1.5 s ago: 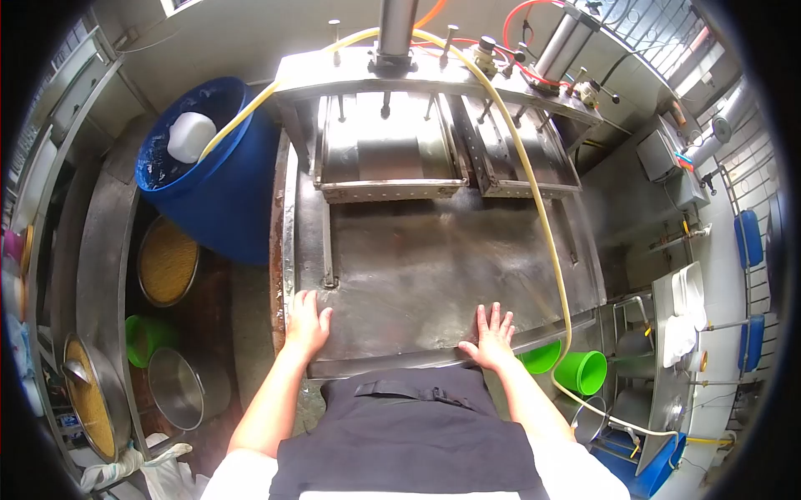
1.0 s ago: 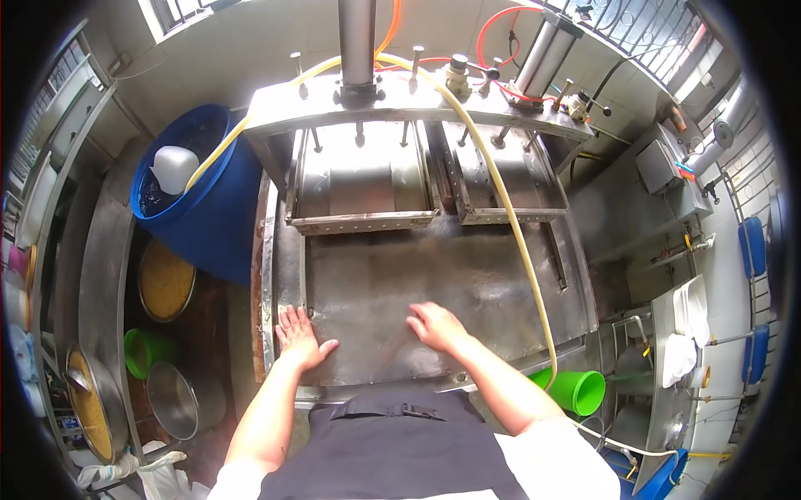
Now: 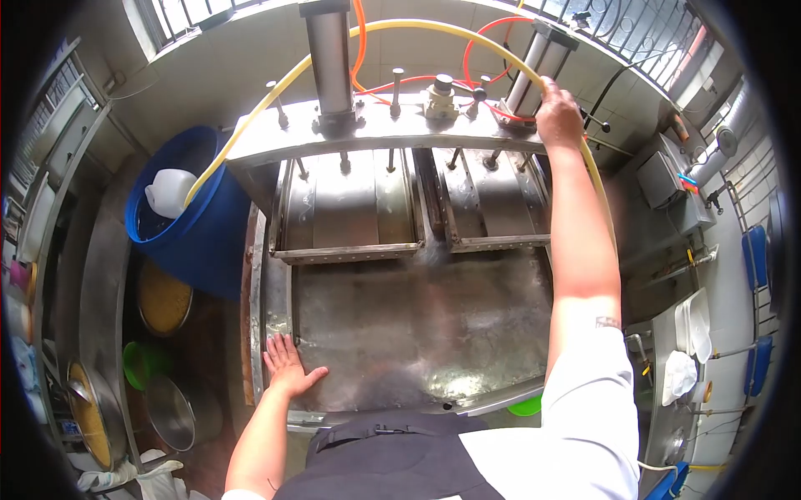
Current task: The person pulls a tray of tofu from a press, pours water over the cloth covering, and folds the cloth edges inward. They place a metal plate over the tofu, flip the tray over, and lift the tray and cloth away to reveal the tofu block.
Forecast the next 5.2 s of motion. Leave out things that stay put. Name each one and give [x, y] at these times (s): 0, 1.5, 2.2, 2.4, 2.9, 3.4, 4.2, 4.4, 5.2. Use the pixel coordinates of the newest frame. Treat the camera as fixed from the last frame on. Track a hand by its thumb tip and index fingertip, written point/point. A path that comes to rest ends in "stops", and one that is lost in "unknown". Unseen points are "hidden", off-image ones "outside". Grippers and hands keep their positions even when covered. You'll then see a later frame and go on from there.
yellow hose: [538, 82] [523, 134] stops
metal tray of tofu: [347, 247] [347, 247] [356, 242] [352, 239] [363, 262] [382, 342] stops
valve lever with black knob: [451, 86] [438, 90] stops
right hand: [547, 90]/[544, 77] [440, 88]/[448, 86] [426, 222]/[428, 222] [393, 214]/[392, 215] [401, 297]/[405, 292] [481, 423]/[494, 412] [461, 388]/[476, 358] [462, 398]/[475, 369] [454, 401]/[471, 371]

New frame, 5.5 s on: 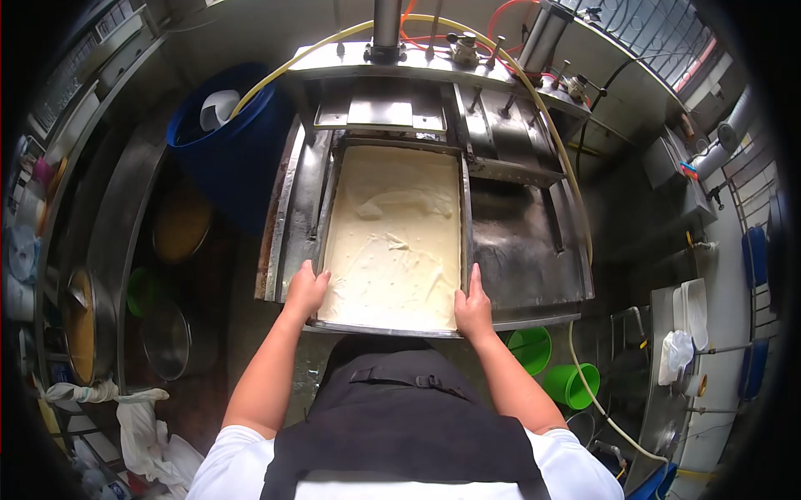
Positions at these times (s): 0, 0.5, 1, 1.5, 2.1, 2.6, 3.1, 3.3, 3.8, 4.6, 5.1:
metal tray of tofu: [393, 235] [390, 252] [391, 247] [387, 241] [419, 197] stops
white plastic jug scoop: [219, 110] [219, 110] [219, 110] [219, 110] [219, 110] [219, 110] [219, 110] [219, 107] [196, 117] [207, 271] [441, 374]
left hand: [327, 270]/[310, 261] [325, 295]/[306, 286] [322, 288]/[305, 282] [316, 296]/[304, 298] [252, 362]/[254, 359] [169, 339]/[172, 339] [146, 319]/[148, 323] [142, 290]/[144, 295] [147, 299]/[148, 303] [180, 320]/[179, 305] [289, 307]/[275, 272]
right hand: [460, 289]/[478, 260] [461, 302]/[477, 272] [457, 297]/[474, 268] [456, 298]/[471, 267] [289, 338]/[294, 332] [195, 254]/[201, 248] [217, 122]/[220, 118] [217, 130]/[217, 126] [193, 93]/[202, 91] [193, 231]/[202, 202] [449, 347]/[466, 305]

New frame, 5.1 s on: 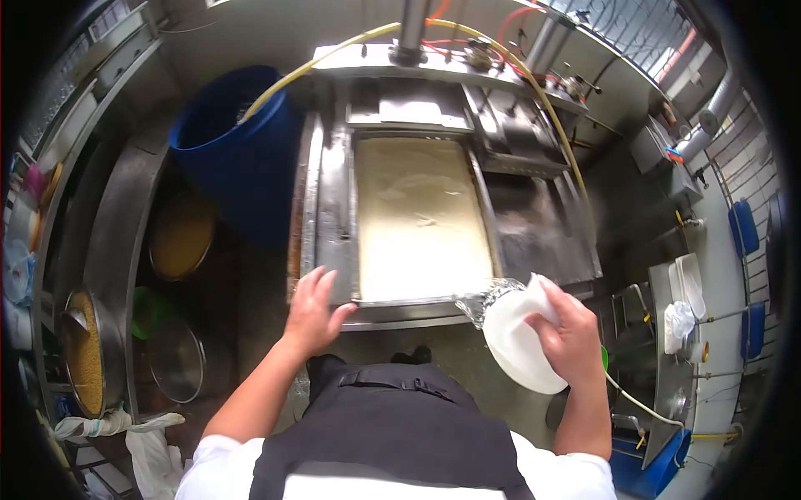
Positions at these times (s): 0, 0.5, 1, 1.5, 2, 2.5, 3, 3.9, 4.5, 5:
metal tray of tofu: [421, 219] [421, 219] [421, 219] [421, 219] [421, 219] [423, 235] [421, 252] [421, 240] stops
white plastic jug scoop: [528, 337] [586, 256] [550, 233] [558, 211] stops
thin white tofu cloth: [421, 219] [421, 219] [421, 219] [422, 216] [440, 231] [431, 239] [421, 245] [435, 237] [399, 242] [431, 241]
left hand: [349, 304]/[332, 269] [458, 270]/[462, 236] [419, 258]/[398, 224] [415, 262]/[404, 244] [402, 295]/[395, 289] [363, 269]/[349, 263] [365, 289]/[348, 285] [448, 325]/[435, 325] [341, 337]/[327, 339] [338, 325]/[336, 336]
right hand: [537, 310]/[549, 272] [539, 261]/[531, 249] [575, 227]/[593, 215] [437, 267]/[437, 239] [494, 277]/[488, 271] [463, 323]/[479, 317] [414, 203]/[424, 181] [466, 324]/[451, 323] [410, 337]/[409, 329] [561, 284]/[566, 285]

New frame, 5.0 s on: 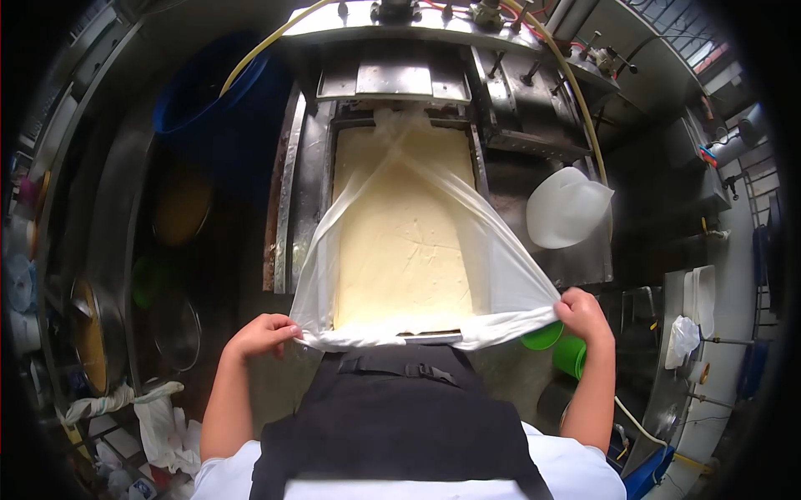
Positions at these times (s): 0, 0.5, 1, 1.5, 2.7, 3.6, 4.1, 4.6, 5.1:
thin white tofu cloth: [407, 237] [405, 201] [405, 209] [405, 215] [405, 218] [404, 222] [408, 236] [417, 246] [409, 234]
left hand: [298, 327]/[299, 335] [390, 160]/[376, 145] [336, 114]/[323, 102] [314, 101]/[311, 101] [347, 112]/[349, 103] [291, 181]/[282, 196] [313, 264]/[301, 273] [343, 342]/[351, 331] [331, 335]/[327, 329]
right hand: [556, 302]/[562, 303] [424, 165]/[429, 157] [459, 128]/[465, 110] [490, 93]/[488, 94] [468, 96]/[476, 97] [525, 209]/[530, 217] [486, 311]/[495, 293] [478, 338]/[479, 332] [492, 321]/[495, 315]

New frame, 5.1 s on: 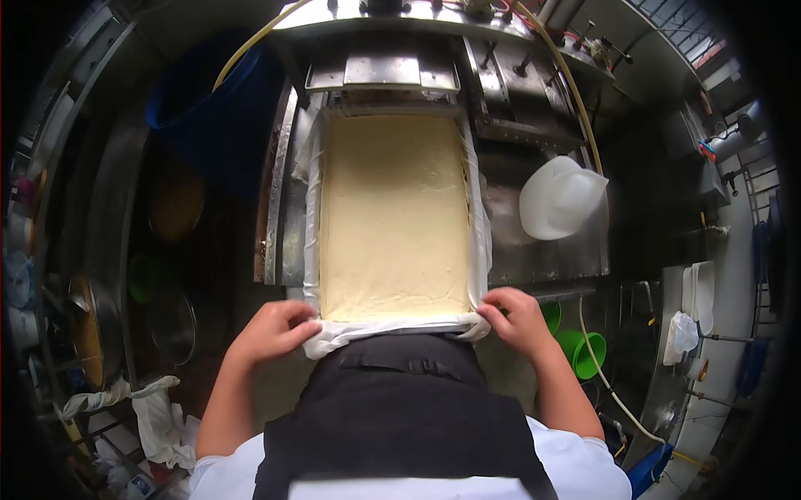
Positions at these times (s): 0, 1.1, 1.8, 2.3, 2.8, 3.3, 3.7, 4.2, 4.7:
thin white tofu cloth: [394, 222] [393, 204] [395, 208] [398, 218] [401, 226] [400, 240] [398, 231] [403, 231] [398, 221]
left hand: [315, 324]/[312, 318] [326, 117]/[323, 127] [317, 178]/[316, 192] [339, 240]/[317, 214] [359, 324]/[360, 317] [340, 337]/[339, 338] [328, 325]/[312, 305] [368, 326]/[371, 322] [312, 272]/[302, 263]
right hand: [480, 312]/[484, 305] [466, 114]/[468, 114] [480, 195]/[488, 207] [485, 229]/[478, 240] [447, 318]/[455, 304] [465, 353]/[467, 347] [477, 311]/[484, 296] [427, 332]/[426, 327] [487, 191]/[492, 180]

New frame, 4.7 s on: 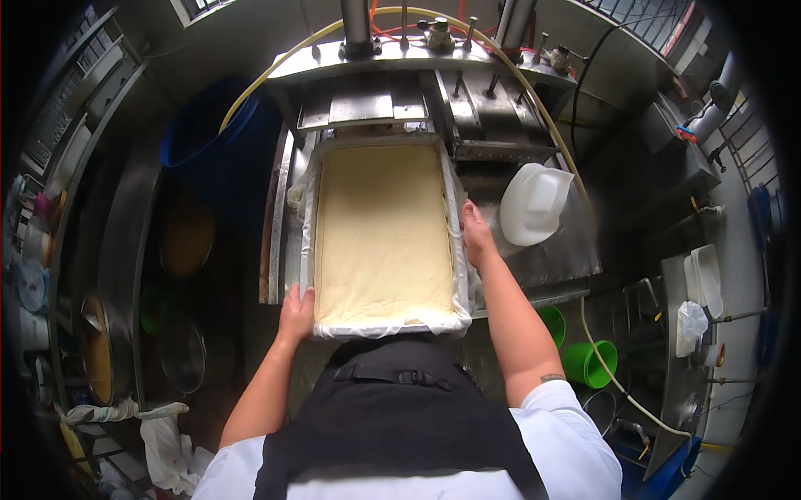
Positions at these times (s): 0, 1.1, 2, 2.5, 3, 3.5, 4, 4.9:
left hand: [309, 286]/[300, 280] [286, 277]/[284, 294] [449, 234]/[447, 241] [424, 227]/[425, 233] [441, 246]/[441, 246] [449, 245]/[446, 253] [425, 238]/[424, 242] [431, 198]/[430, 202]
right hand: [462, 204]/[467, 195] [463, 211]/[470, 227] [462, 227]/[461, 229] stops

